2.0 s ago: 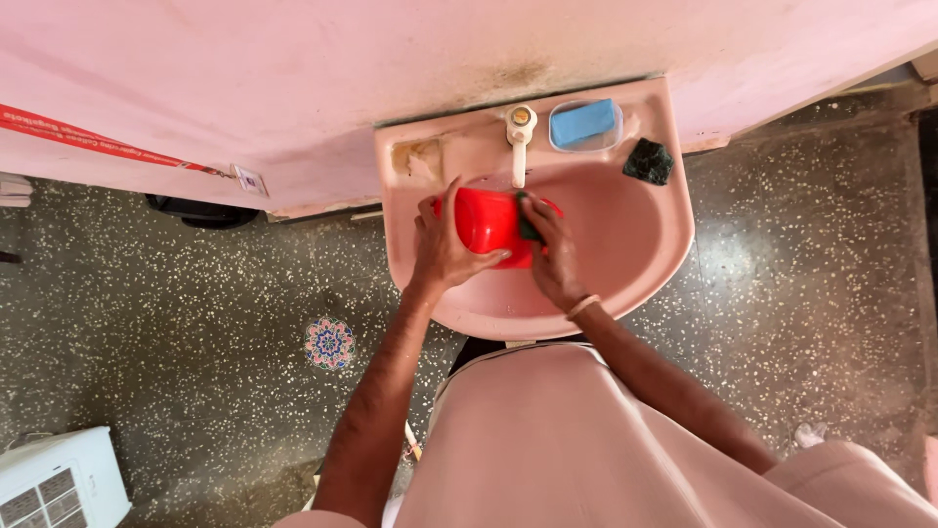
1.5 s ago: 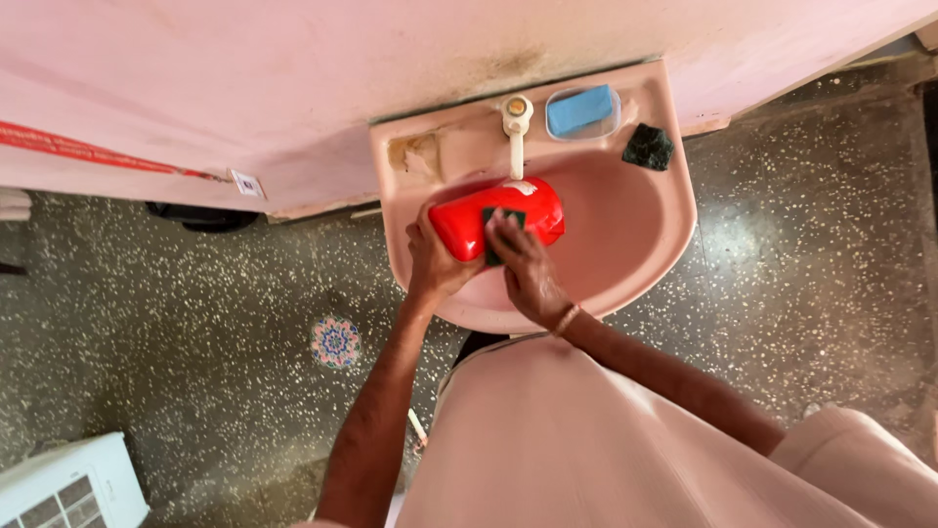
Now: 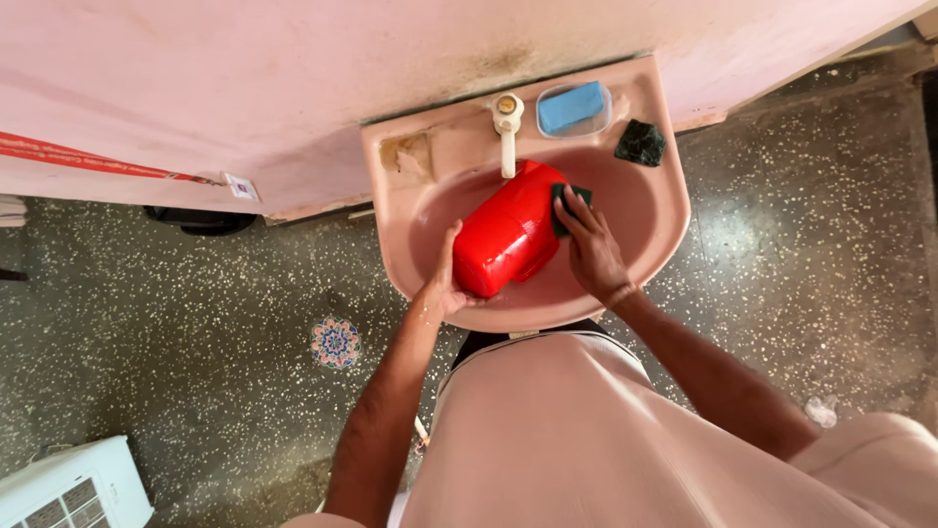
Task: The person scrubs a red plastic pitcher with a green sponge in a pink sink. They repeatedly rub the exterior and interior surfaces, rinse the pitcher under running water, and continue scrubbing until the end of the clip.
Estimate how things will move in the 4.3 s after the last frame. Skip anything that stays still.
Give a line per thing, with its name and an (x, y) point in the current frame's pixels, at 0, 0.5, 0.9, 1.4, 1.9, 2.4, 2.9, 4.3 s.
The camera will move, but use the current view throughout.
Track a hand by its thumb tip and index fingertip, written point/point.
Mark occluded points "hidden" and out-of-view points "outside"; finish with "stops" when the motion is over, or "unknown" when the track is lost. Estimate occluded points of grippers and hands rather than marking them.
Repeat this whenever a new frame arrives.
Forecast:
green scouring pad: (570, 208) (545, 211) (561, 215) (562, 212) (567, 221) (596, 242) (581, 279) (542, 283)
left hand: (454, 223)/(481, 251) (447, 231)/(466, 248) (493, 263)/(490, 250) (452, 226)/(489, 253) (480, 243)/(478, 240) (497, 253)/(460, 234) (501, 264)/(482, 234) (494, 266)/(475, 228)
right hand: (569, 232)/(544, 204) (545, 255)/(523, 221) (567, 235)/(543, 209) (570, 240)/(549, 210) (583, 234)/(567, 216) (603, 243)/(589, 242) (588, 277)/(576, 276) (545, 282)/(543, 278)

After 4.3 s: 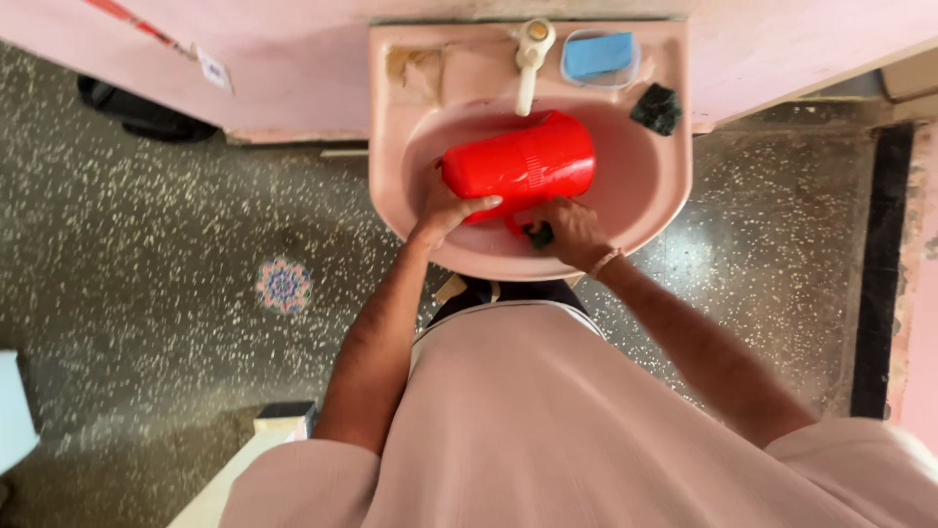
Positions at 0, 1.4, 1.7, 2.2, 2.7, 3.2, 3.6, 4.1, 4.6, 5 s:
red plastic pitcher: (519, 169) (538, 195) (534, 185) (541, 187) (540, 197) (541, 194) (547, 189) (540, 182) (546, 182) (551, 176)
green scouring pad: (539, 233) (577, 136) (571, 122) (590, 140) (530, 159) (528, 170) (520, 144) (557, 117) (593, 119) (575, 153)
left hand: (498, 203)/(480, 162) (476, 150)/(458, 148) (537, 201)/(512, 151) (521, 154)/(505, 157) (531, 168)/(511, 159) (537, 199)/(519, 154) (542, 202)/(518, 157) (541, 195)/(524, 137) (546, 193)/(524, 142) (522, 217)/(522, 148)
right hand: (543, 233)/(542, 228) (577, 136)/(570, 129) (562, 133)/(560, 116) (597, 141)/(588, 119) (534, 157)/(525, 144) (521, 167)/(523, 161) (530, 145)/(513, 142) (565, 111)/(560, 108) (589, 123)/(592, 108) (588, 153)/(565, 143)

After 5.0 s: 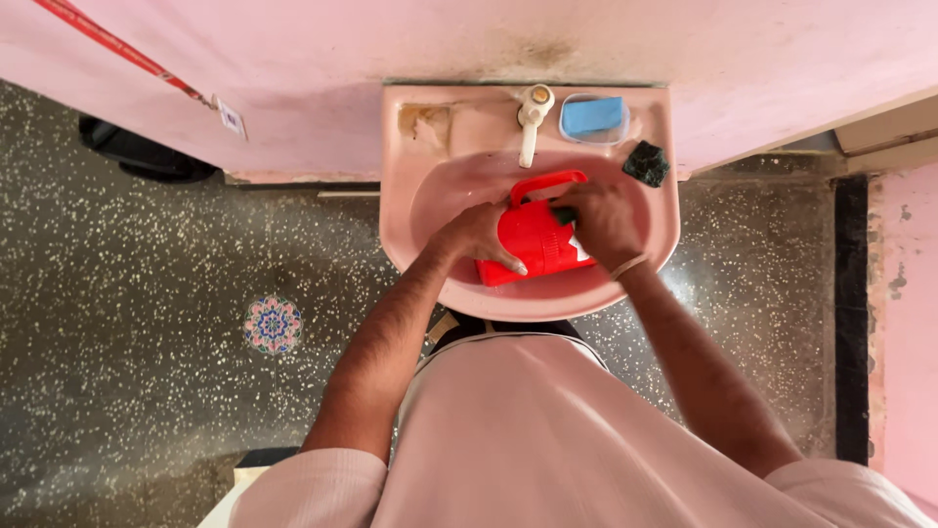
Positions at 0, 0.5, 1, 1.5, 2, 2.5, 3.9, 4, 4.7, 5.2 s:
red plastic pitcher: (542, 235) (538, 237) (538, 236) (538, 234) (537, 230) (535, 235) (532, 227) (531, 244) (510, 228) (525, 221)
green scouring pad: (564, 214) (547, 191) (527, 191) (526, 195) (514, 191) (557, 211) (509, 268) (514, 281) (524, 213) (500, 251)
left hand: (516, 273)/(515, 207) (518, 277)/(506, 212) (518, 274)/(508, 199) (517, 273)/(507, 201) (519, 269)/(504, 200) (515, 271)/(506, 205) (499, 185)/(481, 209) (500, 185)/(487, 213) (494, 200)/(480, 223) (489, 183)/(480, 207)
right hand: (576, 215)/(555, 206) (544, 197)/(556, 190) (519, 195)/(530, 190) (523, 200)/(537, 192) (533, 190)/(517, 188) (575, 216)/(549, 197) (517, 281)/(510, 263) (506, 304)/(513, 278) (562, 193)/(532, 183) (499, 271)/(495, 256)

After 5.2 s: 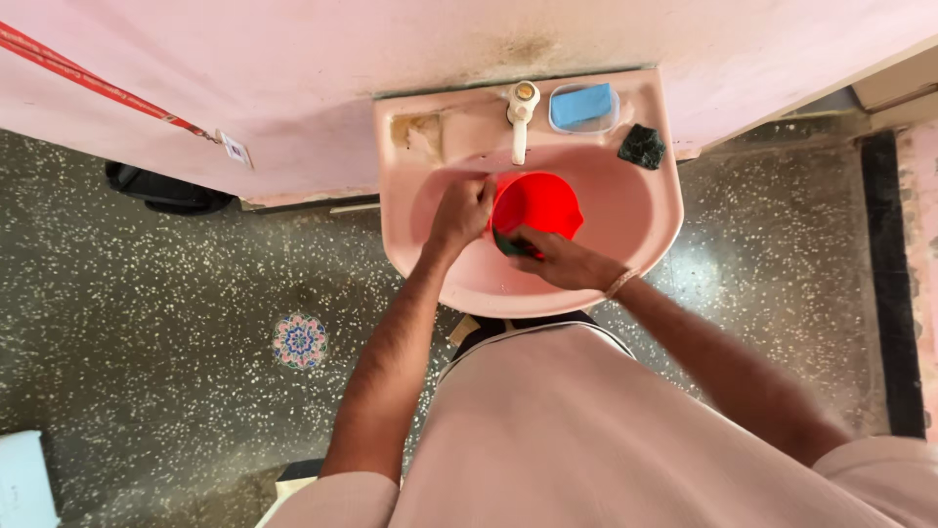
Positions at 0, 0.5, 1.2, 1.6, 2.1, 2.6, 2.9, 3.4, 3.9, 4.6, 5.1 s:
green scouring pad: (513, 245) (533, 125) (480, 119) stops
worn dark scrub pad: (640, 147) (640, 147) (651, 148) (656, 97) (579, 100) (613, 78) (569, 98) (574, 100) (600, 97) (593, 100) (609, 99)
clear dish with blue soap: (583, 107) (583, 107) (583, 107) (583, 107) (588, 101) (578, 109) (581, 102) (578, 99) (603, 100) (604, 105) (604, 108)
left hand: (495, 179)/(489, 204) (486, 183)/(484, 204) (497, 183)/(488, 206) (481, 190)/(479, 221) (478, 178)/(472, 207) stops
right hand: (513, 265)/(508, 250) (539, 126)/(541, 109) (645, 174)/(649, 145) (645, 112)/(649, 98) (580, 124)/(574, 110) (611, 99)/(612, 87) (572, 123)/(563, 124) (566, 118)/(576, 99) (582, 122)/(606, 97) (574, 122)/(585, 112) (611, 103)/(610, 103)

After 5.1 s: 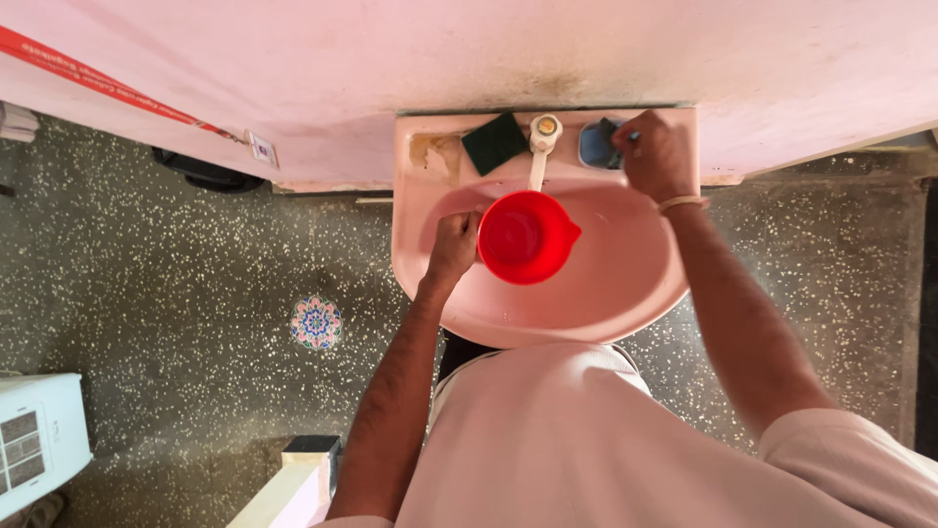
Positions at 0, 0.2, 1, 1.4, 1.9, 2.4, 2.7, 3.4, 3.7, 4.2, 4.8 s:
red plastic pitcher: (525, 236) (526, 238) (526, 237) (527, 234) (535, 236) (534, 252) (531, 255) (519, 257) (512, 251) stops
worn dark scrub pad: (610, 141) (623, 145) (604, 145) (616, 152) (637, 182) (630, 175) (623, 174) (557, 224) (517, 238) (529, 229) (538, 228)
left hand: (480, 207)/(472, 236) (481, 207)/(473, 234) (479, 208)/(474, 235) (478, 204)/(473, 230) (470, 233)/(477, 243) (495, 283)/(484, 294) (484, 284)/(477, 294) (443, 272)/(467, 277) (435, 252)/(465, 267) (441, 248)/(468, 265) (444, 248)/(468, 263)
right hand: (618, 141)/(617, 140) (634, 149)/(634, 145) (621, 146)/(621, 143) (647, 158)/(630, 138) (669, 187)/(650, 168) (663, 176)/(643, 159) (655, 175)/(634, 160) (566, 220)/(564, 210) (536, 251)/(519, 243) (534, 247)/(525, 220) (538, 234)/(539, 212)

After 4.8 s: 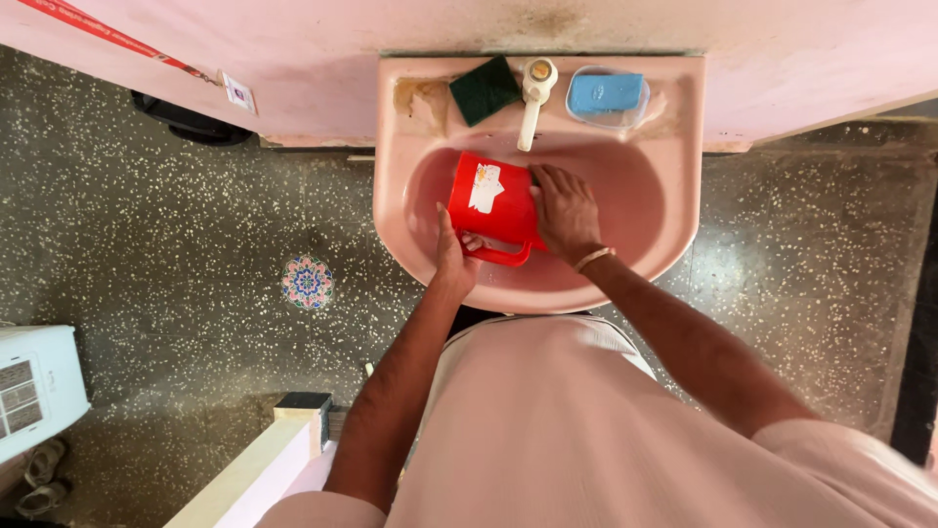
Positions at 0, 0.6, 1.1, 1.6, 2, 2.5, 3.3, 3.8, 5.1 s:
red plastic pitcher: (514, 207) (516, 205) (517, 213) (529, 212) (537, 211) (538, 207) (540, 209) (539, 211) (540, 200)
worn dark scrub pad: (539, 185) (543, 197) (535, 193) (469, 218) (459, 218) (472, 192) (474, 204) (473, 217) (477, 212)
left hand: (438, 207)/(464, 224) (441, 208)/(439, 215) (451, 175)/(467, 173) (456, 189)/(470, 201) (463, 183)/(476, 198) (466, 190)/(481, 194) (469, 188)/(481, 198) (467, 186)/(481, 198) (466, 173)/(485, 189)
right hand: (539, 191)/(541, 167) (546, 221)/(537, 192) (542, 204)/(536, 184) (479, 253)/(462, 242) (473, 250)/(451, 239) (474, 215)/(453, 200) (488, 236)/(462, 227) (490, 244)/(459, 242) (486, 243)/(463, 228)

